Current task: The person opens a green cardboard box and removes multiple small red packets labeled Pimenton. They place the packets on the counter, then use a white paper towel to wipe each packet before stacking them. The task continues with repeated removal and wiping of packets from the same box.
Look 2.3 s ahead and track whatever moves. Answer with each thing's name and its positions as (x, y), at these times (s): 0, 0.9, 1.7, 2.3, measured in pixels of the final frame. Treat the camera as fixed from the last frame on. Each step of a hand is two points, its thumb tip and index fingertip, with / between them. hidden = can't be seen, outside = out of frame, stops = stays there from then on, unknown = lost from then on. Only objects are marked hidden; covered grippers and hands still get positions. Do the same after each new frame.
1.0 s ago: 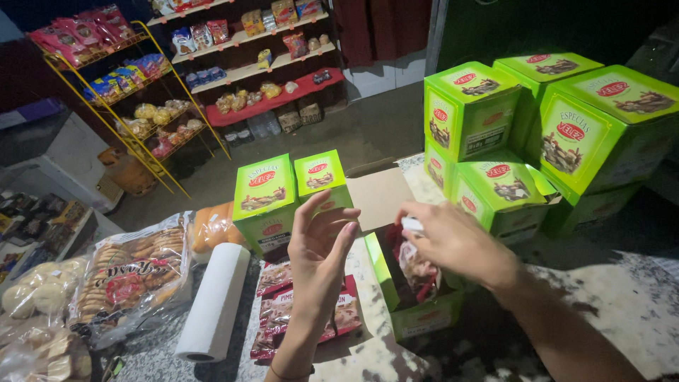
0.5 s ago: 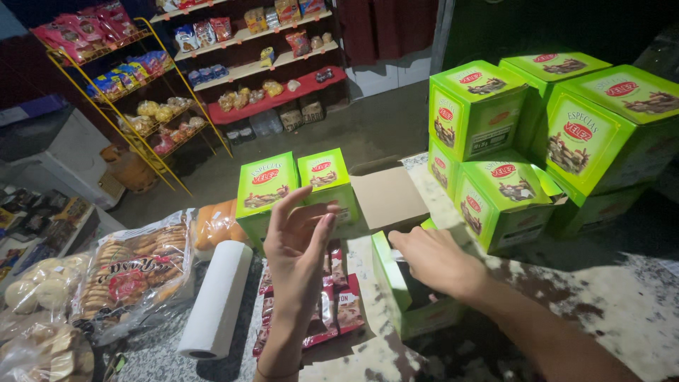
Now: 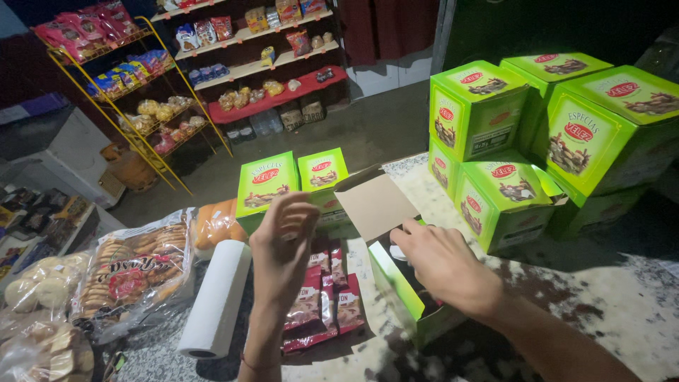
crumpled white paper towel: (398, 251) (380, 269) (384, 225) (367, 263)
red Pimenton packet: (284, 268) (289, 262) (309, 218) (329, 223)
left hand: (317, 223)/(307, 198) (297, 267)/(264, 260) (298, 218)/(291, 203) (303, 220)/(303, 196)
right hand: (426, 263)/(405, 255) (403, 267)/(382, 283) (398, 246)/(374, 224) (366, 261)/(369, 261)

